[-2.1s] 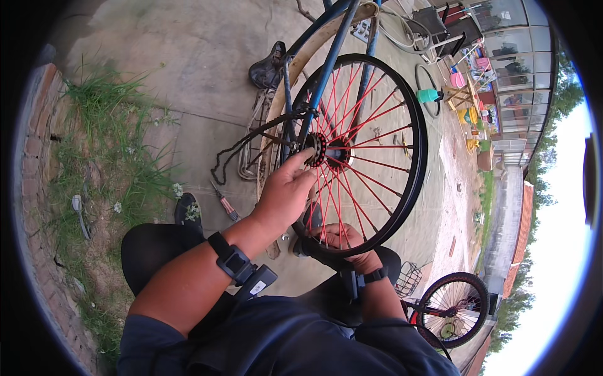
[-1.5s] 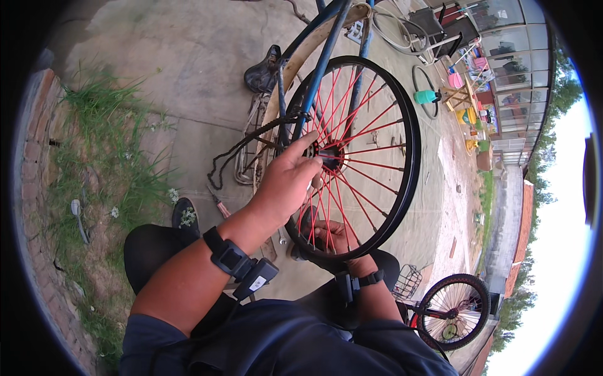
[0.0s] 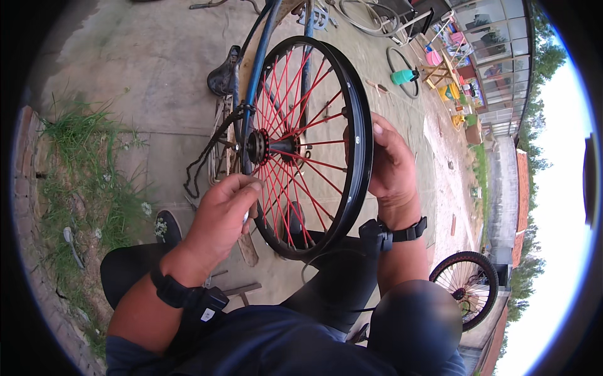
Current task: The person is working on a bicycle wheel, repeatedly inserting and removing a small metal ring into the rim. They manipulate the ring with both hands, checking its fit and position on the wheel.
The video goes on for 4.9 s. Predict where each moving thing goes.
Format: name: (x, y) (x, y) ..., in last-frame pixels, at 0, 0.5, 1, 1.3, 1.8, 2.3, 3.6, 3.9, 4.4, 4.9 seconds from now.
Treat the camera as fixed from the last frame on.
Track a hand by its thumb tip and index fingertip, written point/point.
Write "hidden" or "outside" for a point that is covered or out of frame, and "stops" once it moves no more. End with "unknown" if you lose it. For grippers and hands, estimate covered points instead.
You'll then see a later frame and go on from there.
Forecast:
round metal spoke wrench: (247, 215) (255, 219) (270, 233) (270, 232) (266, 230) (260, 226) (278, 231) stops
left hand: (254, 190)/(264, 188) (256, 230)/(258, 200) (268, 246)/(274, 222) (266, 246)/(273, 221) (262, 242)/(268, 217) (255, 236)/(258, 212) (275, 242)/(275, 219) stops
right hand: (378, 125)/(349, 115) (337, 236)/(328, 223) (299, 253)/(296, 243) (295, 253)/(292, 246) (292, 256)/(290, 247) (291, 256)/(288, 243) (291, 255)/(288, 241) (289, 252)/(288, 224) (290, 253)/(285, 227) (292, 252)/(287, 237)

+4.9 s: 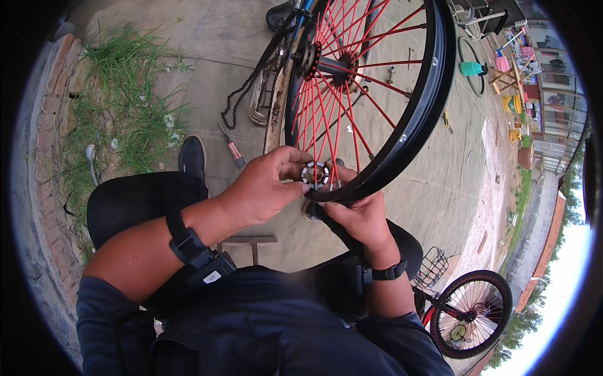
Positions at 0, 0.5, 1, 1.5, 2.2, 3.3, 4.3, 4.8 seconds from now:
left hand: (306, 188)/(311, 163) (301, 183)/(309, 161) (303, 184)/(312, 165) (302, 184)/(309, 165) (314, 182)/(309, 159) (314, 169)/(320, 166) (326, 169)/(314, 166) (316, 171)/(315, 162)

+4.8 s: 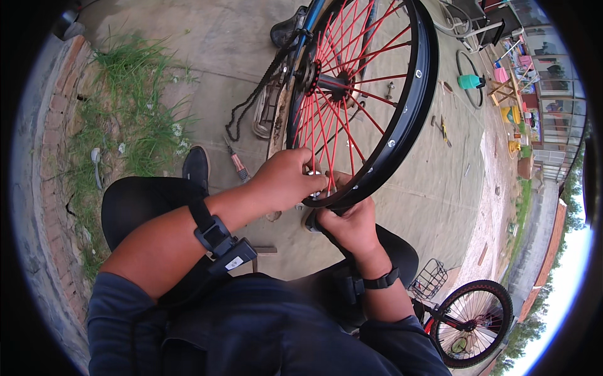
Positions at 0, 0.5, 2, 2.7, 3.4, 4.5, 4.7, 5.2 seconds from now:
round metal spoke wrench: (314, 184) (313, 183) (315, 183) (315, 183) (313, 183) (309, 176) (307, 175) (278, 146)
left hand: (316, 182)/(315, 174) (303, 178)/(318, 175) (320, 179)/(310, 168) (312, 180)/(318, 178) (309, 185)/(313, 173) (307, 177)/(315, 168) (305, 174)/(314, 163) (274, 149)/(285, 139)
right hand: (316, 206)/(325, 185) (321, 209)/(324, 190) (315, 206)/(323, 182) (317, 206)/(320, 193) (315, 206)/(314, 195) (315, 203)/(316, 186) (315, 203)/(322, 183) (317, 204)/(326, 195)

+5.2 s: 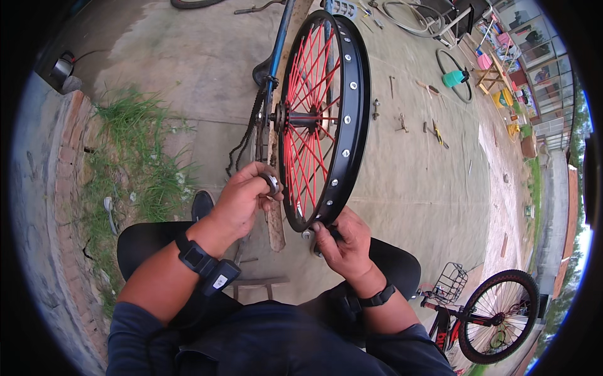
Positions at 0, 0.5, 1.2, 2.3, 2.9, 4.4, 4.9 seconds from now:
round metal spoke wrench: (269, 183) (251, 171) (254, 171) (255, 173) stops
left hand: (266, 187)/(274, 176) (246, 175)/(254, 163) (249, 176)/(257, 164) (251, 175)/(258, 164) (252, 175)/(260, 162) stops
right hand: (311, 230)/(317, 221) (304, 251)/(318, 214) (301, 252)/(318, 220) (301, 243)/(316, 228) stops

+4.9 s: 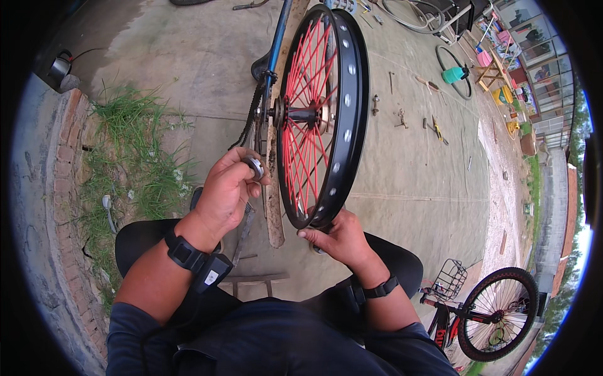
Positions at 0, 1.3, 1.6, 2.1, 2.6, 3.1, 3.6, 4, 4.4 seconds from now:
right hand: (299, 236)/(308, 219) (299, 235)/(307, 218) (300, 234)/(307, 219) (301, 233)/(304, 219) (308, 228)/(308, 218) (311, 224)/(313, 215) (316, 226)/(314, 211) stops

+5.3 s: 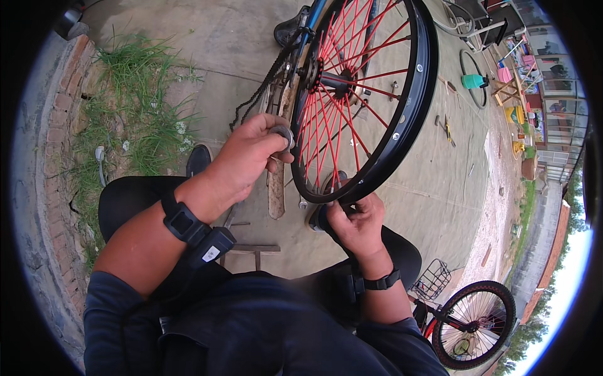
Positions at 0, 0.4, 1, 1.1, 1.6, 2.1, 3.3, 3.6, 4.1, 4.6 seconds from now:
black bicycle wheel with red spokes: (354, 89) (354, 90) (365, 98) (366, 99) (364, 94) (371, 93) (361, 91) (358, 90) (368, 95) (363, 90)
round metal spoke wrench: (282, 139) (282, 142) (285, 146) (287, 147) hidden hidden hidden hidden (316, 152) (316, 170)
left hand: (283, 139)/(289, 128) (292, 151)/(292, 131) (295, 153)/(294, 135) (297, 154)/(296, 136) (317, 127)/(319, 129) (374, 116)/(364, 104) (327, 182)/(325, 176) (327, 187)/(324, 176) (347, 153)/(337, 136) (340, 168)/(335, 158)
right hand: (327, 203)/(331, 190) (332, 201)/(340, 190) (349, 165)/(354, 172) (351, 161)/(355, 169) (349, 154)/(358, 169) (341, 171)/(349, 183) (356, 152)/(370, 130) (349, 146)/(359, 141) (342, 172)/(355, 172) (357, 179)/(365, 174)

